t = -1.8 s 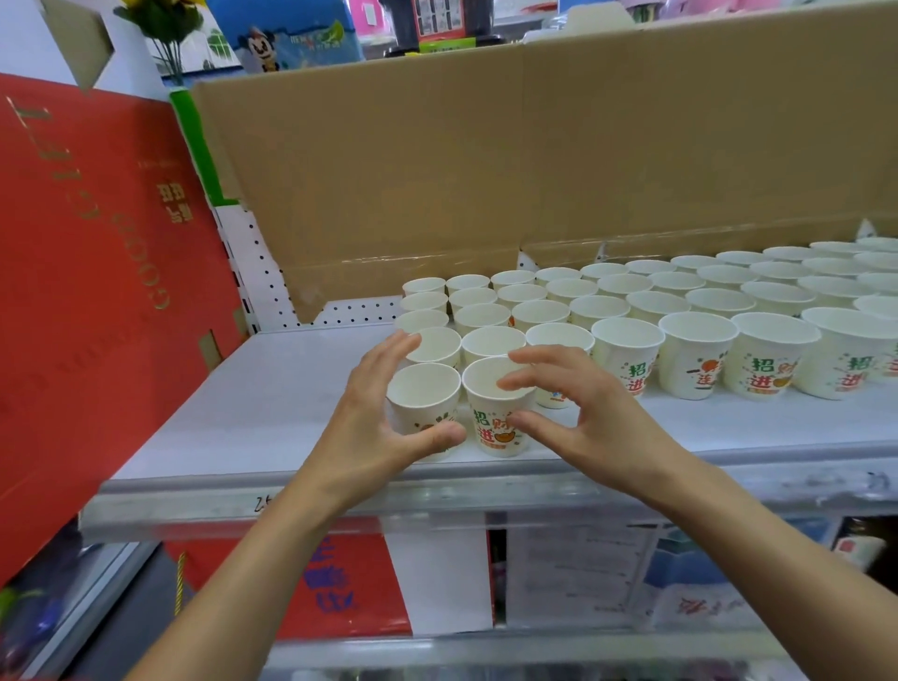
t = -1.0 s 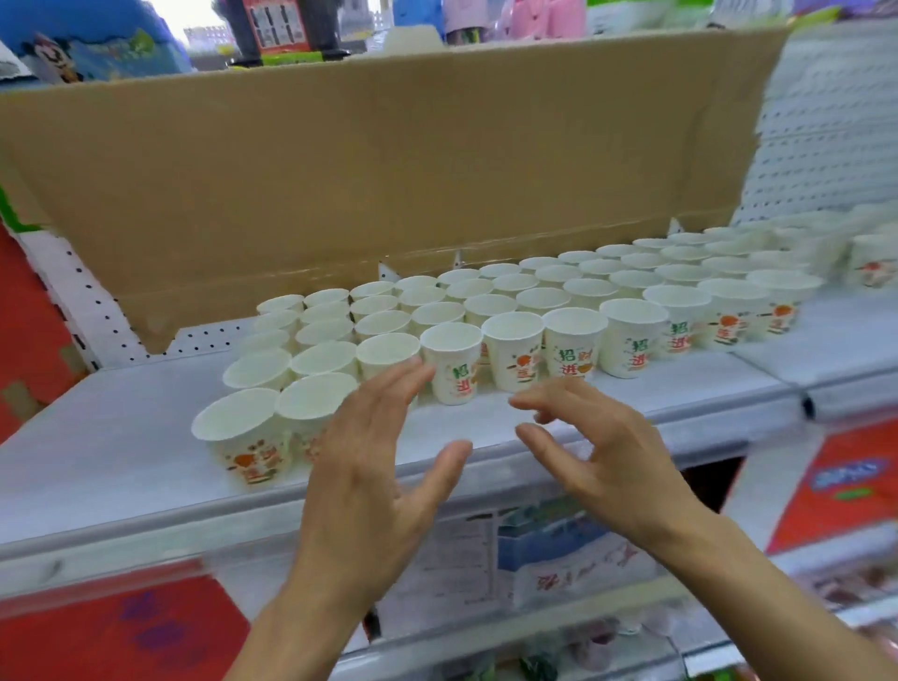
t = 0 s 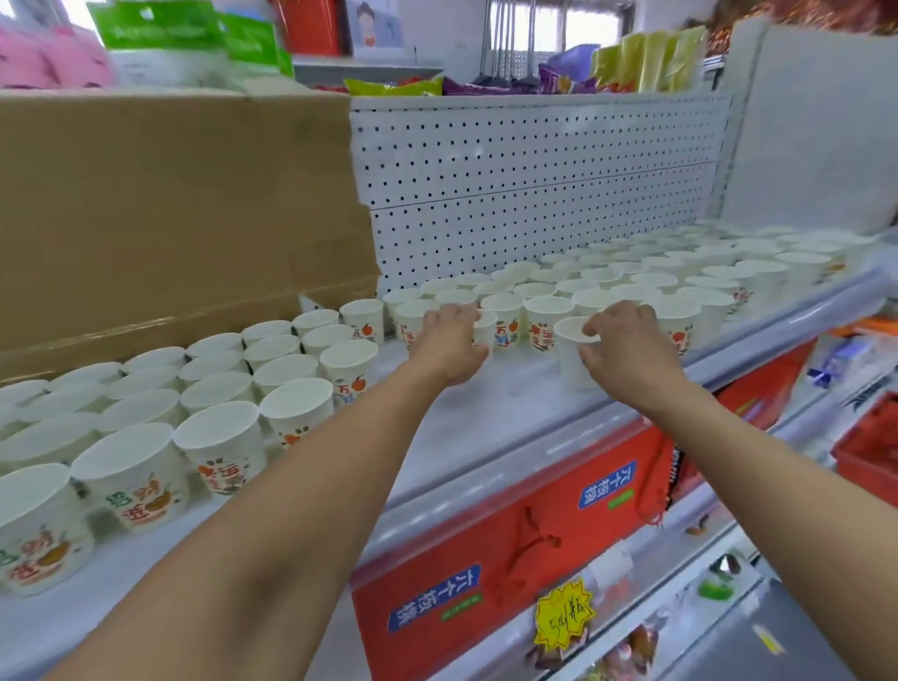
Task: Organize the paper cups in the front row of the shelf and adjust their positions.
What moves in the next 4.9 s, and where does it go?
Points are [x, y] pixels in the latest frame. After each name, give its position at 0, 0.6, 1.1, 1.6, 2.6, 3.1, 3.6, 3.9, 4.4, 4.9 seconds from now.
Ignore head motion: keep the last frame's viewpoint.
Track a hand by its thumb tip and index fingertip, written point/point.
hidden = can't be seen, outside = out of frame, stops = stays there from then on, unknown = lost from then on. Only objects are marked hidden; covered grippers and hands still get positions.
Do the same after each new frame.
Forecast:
white printed paper cup: [480, 334] [397, 408] outside outside outside outside outside stops
white printed paper cup: [577, 351] [465, 403] outside outside outside outside outside stops
white printed paper cup: hidden hidden hidden hidden hidden hidden hidden [436, 323] [506, 321] [423, 367]
white printed paper cup: hidden hidden hidden hidden hidden hidden hidden [487, 323] [543, 324] [480, 358]
left hand: [482, 344]/[474, 316] [415, 376]/[374, 401] outside outside outside outside [144, 560]/[165, 416] [460, 352]/[443, 291] [497, 317]/[502, 311] [438, 338]/[430, 347]
right hand: [590, 345]/[594, 327] [491, 373]/[500, 379] outside outside outside outside [131, 532]/[222, 426] [477, 346]/[490, 297] [553, 309]/[551, 311] [487, 345]/[491, 348]

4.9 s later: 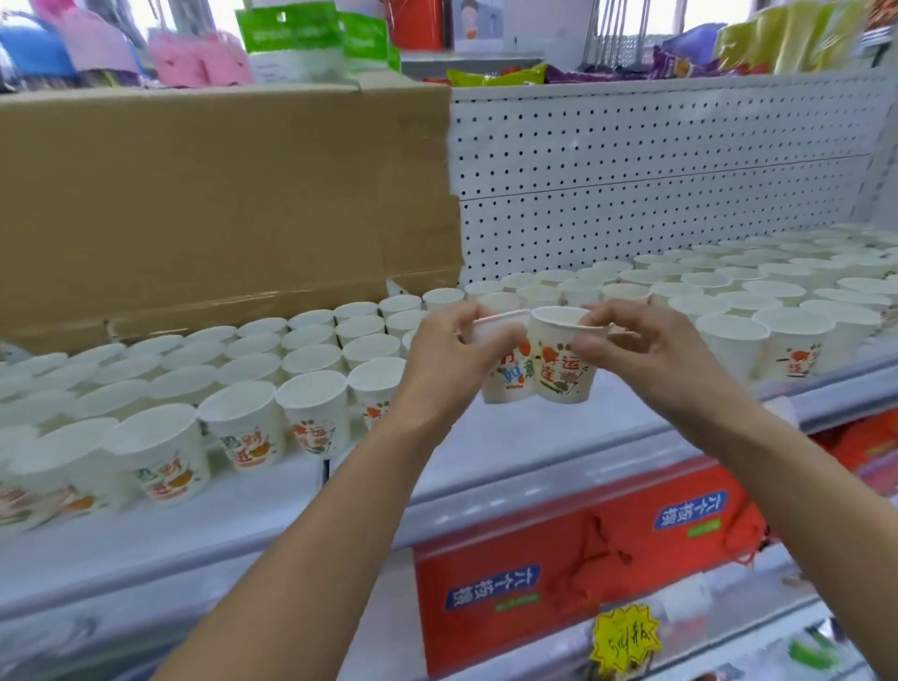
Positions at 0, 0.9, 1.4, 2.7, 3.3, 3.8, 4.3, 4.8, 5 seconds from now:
white printed paper cup: [504, 357] outside outside hidden hidden outside stops
white printed paper cup: [564, 354] [54, 515] [28, 532] hidden hidden [15, 523] stops
white printed paper cup: hidden hidden hidden [748, 343] [740, 332] [476, 453] [132, 509] [131, 507] [138, 509]
white printed paper cup: hidden hidden hidden [799, 339] [781, 328] [528, 413] [234, 465] [218, 487] [226, 483]
left hand: [522, 330]/[513, 338] outside outside [749, 367]/[714, 311] [756, 322]/[728, 335] [491, 439]/[437, 464] [156, 516]/[127, 518] [122, 510]/[139, 496] [110, 519]/[115, 513]
right hand: [572, 341]/[576, 345] outside/[71, 431] outside/[16, 516] [772, 345]/[787, 309] [784, 339]/[796, 339] [512, 403]/[536, 415] [212, 479]/[246, 482] [212, 484]/[225, 481] [215, 483]/[228, 478]

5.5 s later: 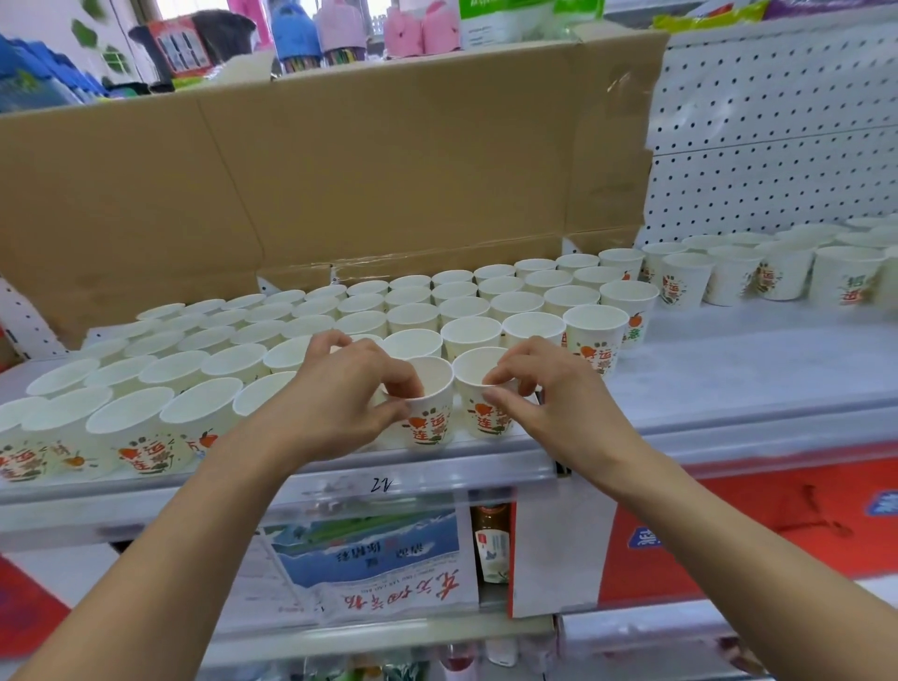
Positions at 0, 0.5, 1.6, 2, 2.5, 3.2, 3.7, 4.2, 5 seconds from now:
white printed paper cup: hidden hidden [717, 279] [693, 348] [653, 370] [653, 370] [643, 370] [584, 385] [573, 379]
white printed paper cup: hidden hidden [777, 280] [773, 335] [787, 321] [787, 321] [727, 347] [653, 366] [636, 371]
left hand: [417, 394]/[425, 391] [539, 384]/[543, 339] [730, 263]/[731, 262] [730, 332]/[723, 325] [450, 362]/[452, 336] [585, 364]/[569, 305] [655, 353]/[661, 344] [615, 367]/[613, 347] [593, 371]/[584, 345]
right hand: [483, 390]/[483, 383] [567, 382]/[558, 342] [765, 266]/[768, 269] [742, 337]/[756, 337] [655, 349]/[630, 323] [660, 308]/[652, 280] [727, 352]/[733, 348] [671, 363]/[662, 365] [665, 357]/[640, 349]

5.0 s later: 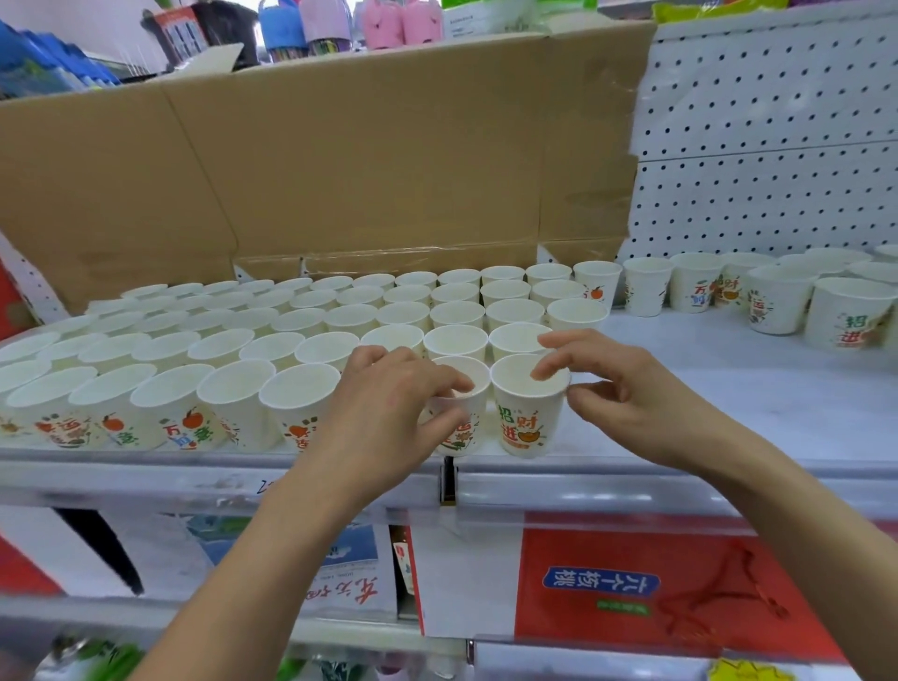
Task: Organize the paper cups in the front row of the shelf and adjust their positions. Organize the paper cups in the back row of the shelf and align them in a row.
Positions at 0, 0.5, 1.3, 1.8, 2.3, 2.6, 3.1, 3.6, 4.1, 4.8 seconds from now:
white printed paper cup: [457, 404] [459, 403] hidden hidden hidden hidden hidden [485, 419] stops
white printed paper cup: [777, 298] [777, 298] [777, 298] [777, 298] [777, 298] [785, 296] [699, 359] [605, 363] [612, 348] [612, 379]
white printed paper cup: [847, 312] [847, 312] [847, 312] [847, 312] [847, 312] [861, 306] [784, 343] [729, 366] [659, 392] [642, 312]
left hand: [474, 400]/[477, 369] [469, 395]/[478, 371] [552, 413]/[541, 395] [648, 239]/[647, 234] [686, 265]/[681, 245] [789, 294]/[791, 274] [732, 328]/[733, 326] [635, 341]/[624, 328] [608, 387]/[564, 343] [623, 329]/[620, 325]
right hand: [570, 391]/[534, 380] [498, 414]/[528, 340] [608, 358]/[614, 332] [685, 266]/[665, 246] [732, 258]/[721, 233] [838, 293]/[837, 271] [785, 336]/[800, 340] [735, 382]/[710, 274] [636, 415]/[623, 329] [644, 337]/[623, 343]

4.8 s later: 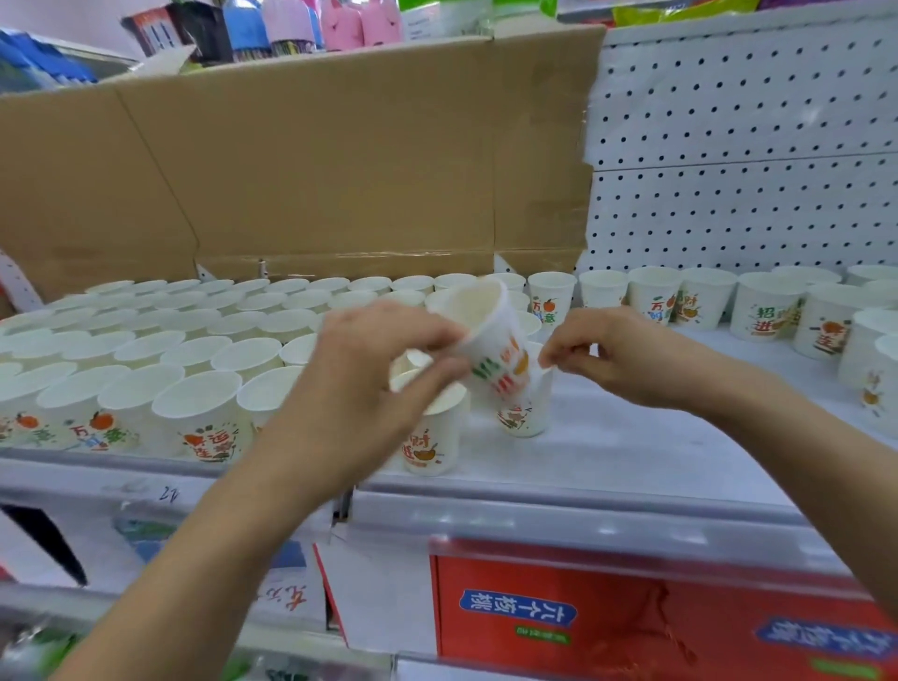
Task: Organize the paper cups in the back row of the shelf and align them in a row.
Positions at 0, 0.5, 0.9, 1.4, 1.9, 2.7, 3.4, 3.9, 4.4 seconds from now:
white printed paper cup: [431, 424] [431, 424] [431, 424] [431, 417] [426, 424] hidden hidden hidden [484, 412]
white printed paper cup: [525, 400] [511, 381] [509, 364] [507, 346] stops
white printed paper cup: [491, 340] [404, 314] [504, 360] [515, 419] [501, 422] hidden hidden hidden [491, 390]
white printed paper cup: hidden hidden hidden hidden hidden outside outside [738, 388] [591, 348]
white printed paper cup: hidden hidden hidden hidden hidden outside outside outside [708, 350]
white printed paper cup: hidden hidden hidden hidden hidden [892, 331] [892, 331] [761, 333] [636, 324]
left hand: [476, 356]/[484, 350] [390, 328]/[405, 306] [492, 354]/[518, 336] [443, 433]/[440, 416] [446, 437]/[450, 382] outside outside [776, 339]/[765, 334] [633, 288]/[639, 279]
right hand: [560, 358]/[538, 363] [501, 394]/[523, 315] [519, 362]/[503, 294] [528, 430]/[527, 426] [517, 432]/[512, 387] outside outside [891, 346]/[886, 352] [724, 324]/[741, 335]

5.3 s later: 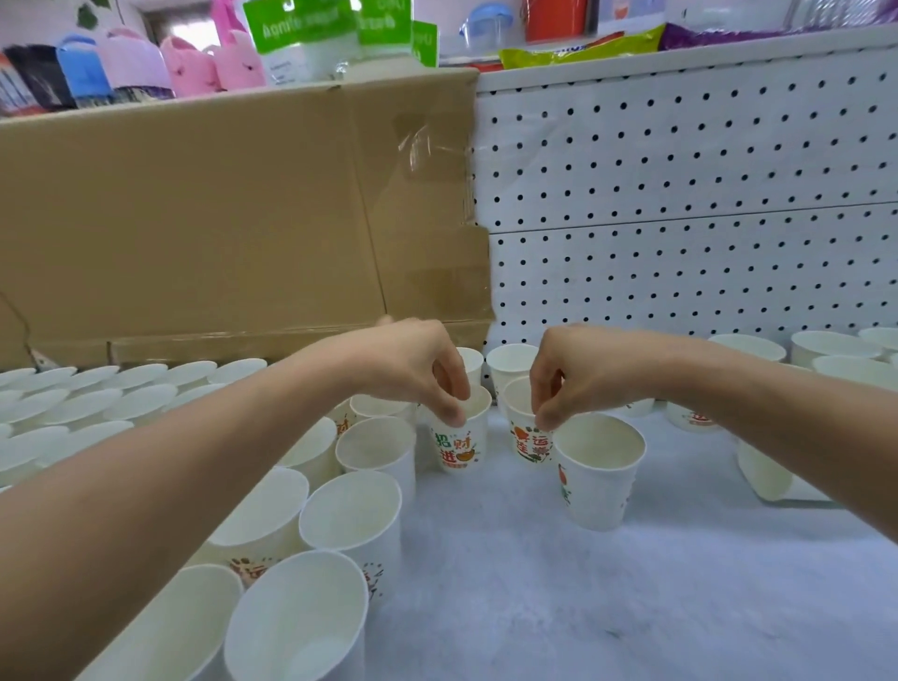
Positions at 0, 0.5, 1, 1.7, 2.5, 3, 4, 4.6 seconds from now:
white printed paper cup: [598, 470] [598, 470] [605, 424] [592, 418] [595, 421] [600, 419] [622, 427] [622, 427]
white printed paper cup: [783, 475] [783, 475] [783, 475] [783, 475] [684, 418] [660, 415] [696, 425] [696, 425]
left hand: [468, 418]/[467, 399] [486, 390]/[483, 376] [514, 414]/[523, 407] [565, 399]/[568, 368] [596, 408]/[599, 399] [614, 415]/[614, 383] outside outside
right hand: [535, 425]/[543, 423] [528, 355]/[521, 350] [605, 426]/[634, 421] [639, 363]/[617, 338] [703, 412]/[703, 410] [673, 411]/[656, 384] outside outside

